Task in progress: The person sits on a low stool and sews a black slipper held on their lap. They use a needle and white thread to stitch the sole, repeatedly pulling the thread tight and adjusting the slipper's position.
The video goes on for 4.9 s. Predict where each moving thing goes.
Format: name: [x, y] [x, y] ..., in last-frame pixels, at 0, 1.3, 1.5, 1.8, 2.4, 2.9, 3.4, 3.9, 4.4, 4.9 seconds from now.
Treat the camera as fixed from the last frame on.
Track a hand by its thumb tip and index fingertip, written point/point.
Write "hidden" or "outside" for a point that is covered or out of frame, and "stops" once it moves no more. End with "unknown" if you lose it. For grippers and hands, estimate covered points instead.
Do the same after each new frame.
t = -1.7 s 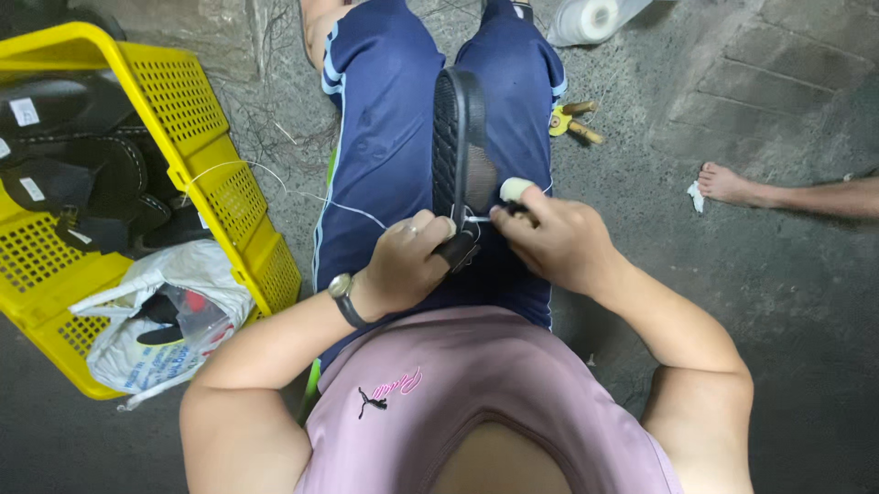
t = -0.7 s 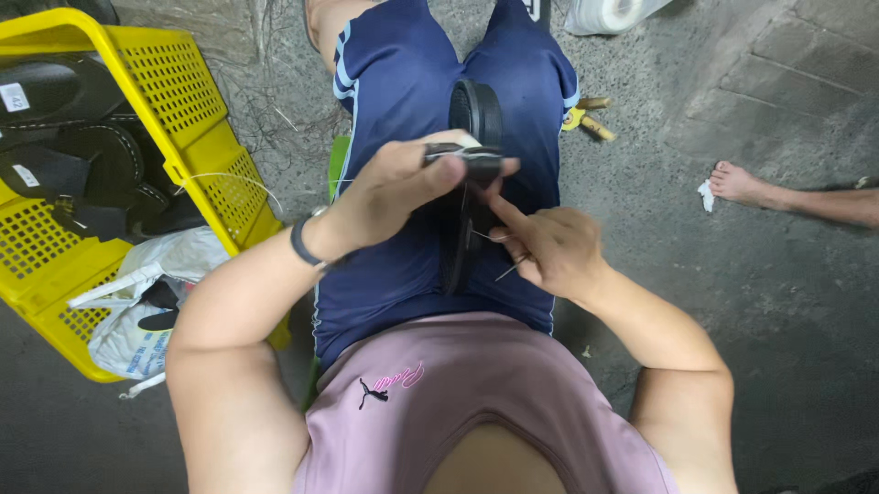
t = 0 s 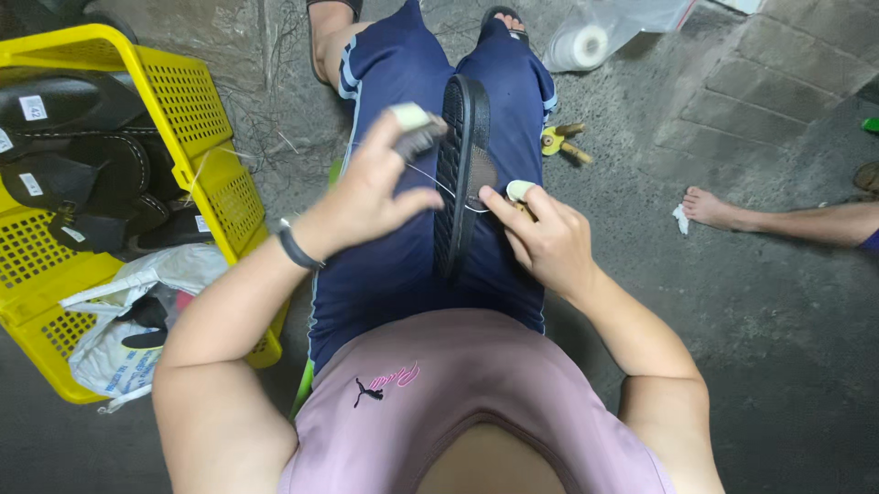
black slipper: [460, 176] [463, 182] [462, 183] [459, 180] [460, 177] [457, 178] [460, 169] [465, 193] [471, 217] [462, 215]
wooden-handled sewing needle: [516, 207] [507, 207] [507, 211] [511, 204] [505, 202] [491, 211] [533, 217] [527, 237] [598, 316] [675, 262]
white thread: [434, 181] [374, 155] [372, 158] [372, 156] [370, 145] [357, 208] [369, 191] [489, 226] [522, 253] [515, 263]
left hand: [445, 196]/[436, 126] [475, 234]/[464, 180] [474, 235]/[462, 179] [474, 231]/[459, 180] [463, 221]/[440, 200] [459, 219]/[439, 210] [473, 221]/[454, 230] [474, 248]/[459, 243] [496, 197]/[478, 119] [495, 192]/[487, 114]
right hand: [512, 223]/[487, 201] [503, 218]/[505, 194] [506, 223]/[502, 195] [515, 222]/[495, 194] [496, 216]/[501, 193] [482, 224]/[480, 201] [535, 244]/[499, 225] [500, 243]/[498, 240] [574, 296]/[571, 322] [652, 263]/[660, 251]

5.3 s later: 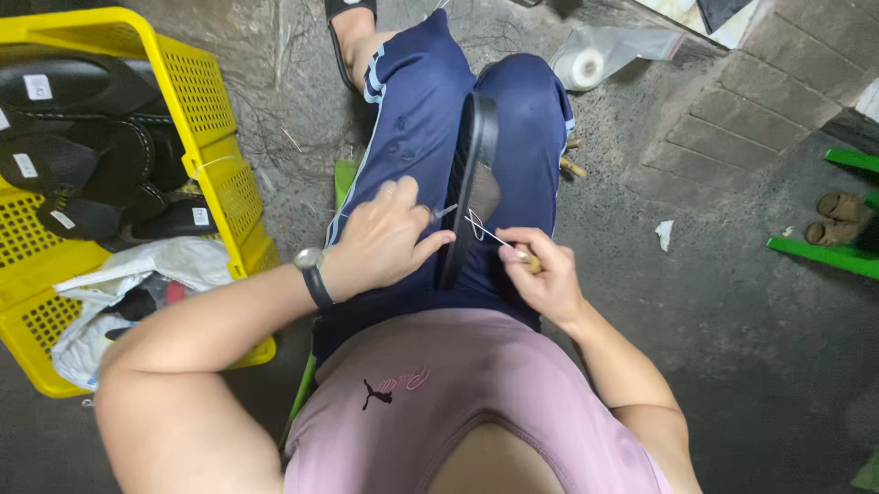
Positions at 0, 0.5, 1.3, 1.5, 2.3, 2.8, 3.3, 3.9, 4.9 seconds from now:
wooden-handled sewing needle: [519, 255] [532, 233] [512, 216] [515, 213] [501, 207] [512, 203] [501, 206] [519, 213] hidden
white thread: [472, 222] [460, 143] [450, 185] [450, 180] [386, 150] [390, 140] [363, 180] [366, 205] [563, 179]
left hand: [451, 242]/[414, 240] [476, 84]/[483, 115] [468, 229]/[472, 138] [468, 224]/[467, 156] [475, 227]/[466, 166] [471, 231]/[460, 174] [469, 229]/[459, 203] [468, 211]/[447, 224] [469, 221]/[432, 190]
right hand: [504, 260]/[500, 240] [512, 230]/[494, 220] [513, 226]/[492, 205] [516, 224]/[492, 201] [495, 222]/[497, 191] [516, 221]/[497, 197] [493, 217]/[496, 190] [519, 223]/[503, 201] [846, 143]/[815, 138]

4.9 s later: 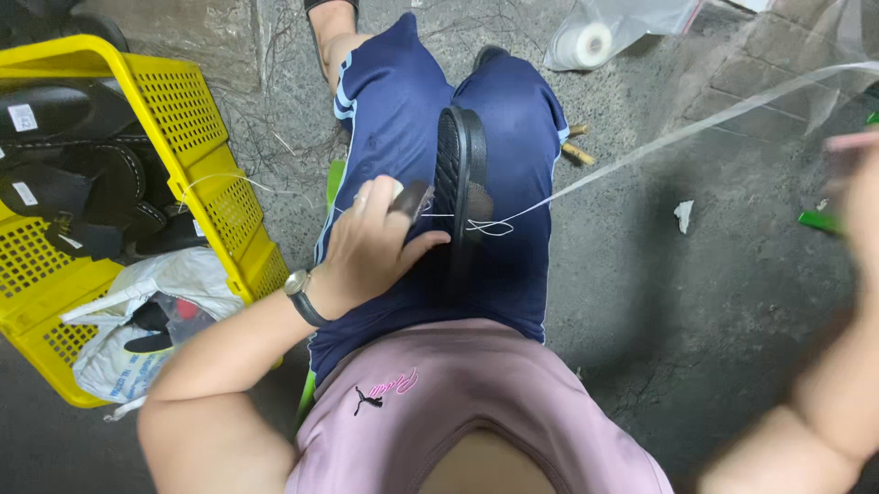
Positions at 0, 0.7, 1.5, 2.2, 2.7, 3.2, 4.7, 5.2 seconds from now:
wooden-handled sewing needle: hidden [515, 230] [505, 216] [495, 221] [560, 238] hidden [513, 211] [512, 208]
white thread: [543, 203] [444, 145] [369, 143] [342, 216] [367, 201] [553, 209] [369, 146] [359, 147]
left hand: [447, 245]/[407, 211] [437, 22]/[481, 61] [466, 226]/[455, 166] [452, 218]/[450, 196] [473, 233]/[455, 242] [476, 268]/[448, 250] [477, 234]/[451, 152] [470, 233]/[455, 161]
right hand: [874, 169]/[838, 153] [502, 224]/[486, 227] [512, 225]/[485, 209] [483, 230]/[488, 206] [556, 256]/[520, 233] outside [519, 226]/[486, 208] [510, 218]/[482, 204]

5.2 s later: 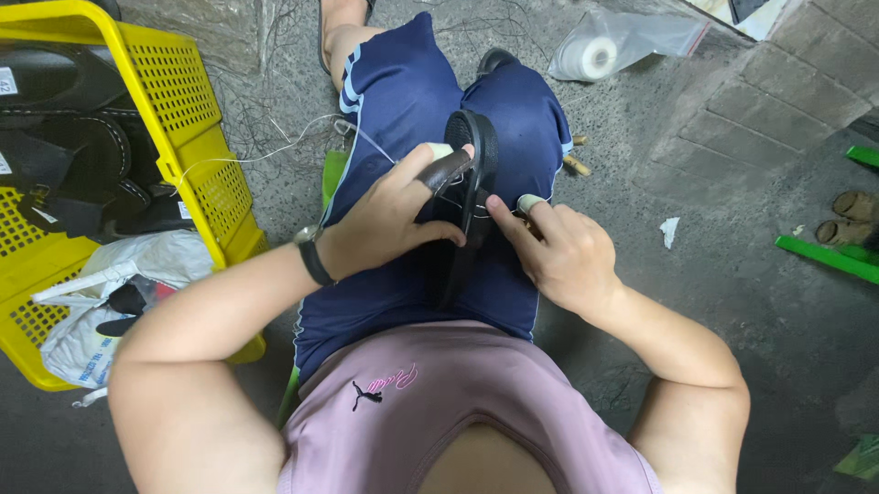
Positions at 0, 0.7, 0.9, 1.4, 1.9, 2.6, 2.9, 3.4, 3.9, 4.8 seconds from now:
wooden-handled sewing needle: [523, 220] [507, 219] [507, 222] [529, 237] [524, 239] [518, 241] [525, 216] [513, 205] [509, 219] [542, 229]
white thread: [378, 145] [334, 218] [345, 211] [378, 194] [559, 191] [477, 147] [431, 167] [378, 134] [336, 219] [500, 216]
left hand: [481, 241]/[474, 169] [457, 232]/[455, 237] [474, 237]/[456, 209] [475, 240]/[458, 252] [460, 253]/[417, 222] outside/[486, 59] [409, 101]/[392, 55] [492, 210]/[480, 157] [458, 243]/[459, 233] [466, 234]/[453, 242]
right hand: [521, 229]/[493, 213] [498, 233]/[506, 211] [504, 235]/[497, 212] [533, 258]/[509, 243] [603, 245]/[635, 211] [506, 232]/[492, 226] [524, 221]/[500, 206] [514, 221]/[489, 202] [498, 230]/[503, 205] [534, 250]/[525, 238]

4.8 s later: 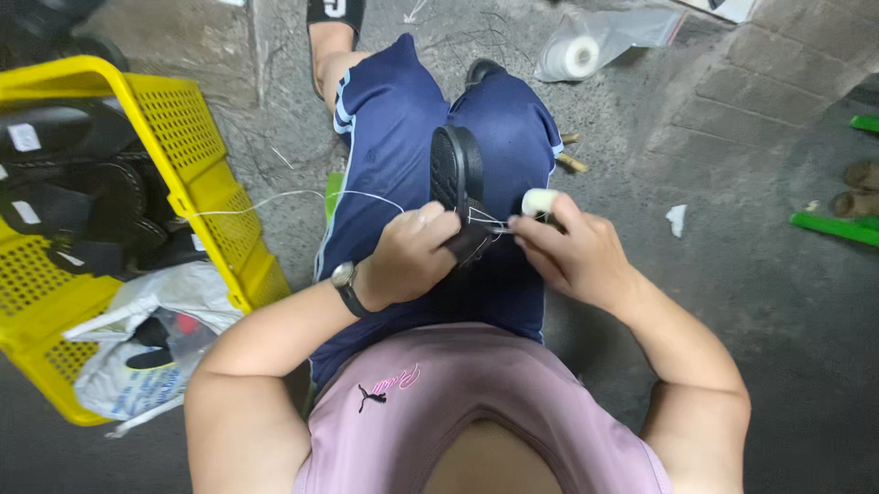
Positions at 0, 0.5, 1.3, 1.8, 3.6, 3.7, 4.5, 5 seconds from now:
black slipper: [459, 209] [439, 222] [447, 216] [457, 209] [453, 202] [456, 202] [480, 192] [476, 197]
wooden-handled sewing needle: [527, 228] [510, 230] [488, 233] [497, 205] [567, 198] [577, 189] [664, 106] [526, 217]
white thread: [486, 220] [535, 170] [442, 137] [465, 196] [505, 203] [551, 182] [560, 159] [572, 132]
left hand: [456, 241]/[445, 250] [441, 263]/[422, 242] [409, 1]/[451, 45] [457, 217]/[452, 151] [457, 243]/[440, 250] [465, 249]/[448, 235] [462, 185]/[469, 210] [447, 111]/[479, 138]

